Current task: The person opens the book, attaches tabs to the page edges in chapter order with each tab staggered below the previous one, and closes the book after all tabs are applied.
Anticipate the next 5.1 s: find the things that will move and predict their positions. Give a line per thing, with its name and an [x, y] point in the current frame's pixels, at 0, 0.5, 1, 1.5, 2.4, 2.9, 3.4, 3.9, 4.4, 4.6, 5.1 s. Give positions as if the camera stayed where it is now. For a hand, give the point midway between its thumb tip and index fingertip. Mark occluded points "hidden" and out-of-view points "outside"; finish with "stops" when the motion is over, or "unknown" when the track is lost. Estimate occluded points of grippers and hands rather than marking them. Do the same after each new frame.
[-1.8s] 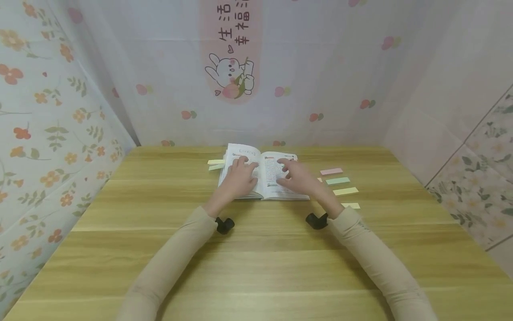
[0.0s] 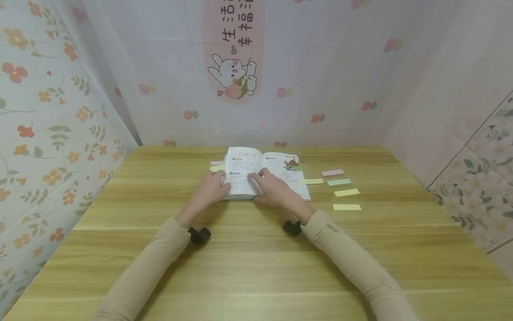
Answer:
left hand: [229, 179] [226, 186] [224, 181] [226, 166] [257, 164] [263, 177] [267, 185] [270, 190] [272, 196] [271, 197] [263, 200]
right hand: [253, 188] [252, 188] [252, 189] [247, 185] [255, 158] [267, 157] [284, 165] [292, 176] [290, 191] [289, 194] [284, 202]

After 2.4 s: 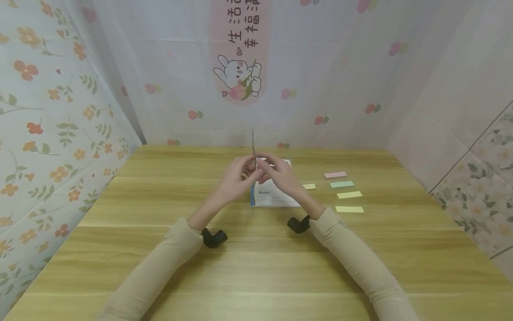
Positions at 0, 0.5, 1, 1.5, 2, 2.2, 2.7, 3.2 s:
left hand: [261, 164] [266, 177] [270, 185] [274, 191] [275, 197] [274, 197] [266, 201] [263, 201]
right hand: [259, 158] [270, 158] [287, 166] [295, 177] [293, 192] [292, 195] [287, 203] [280, 200]

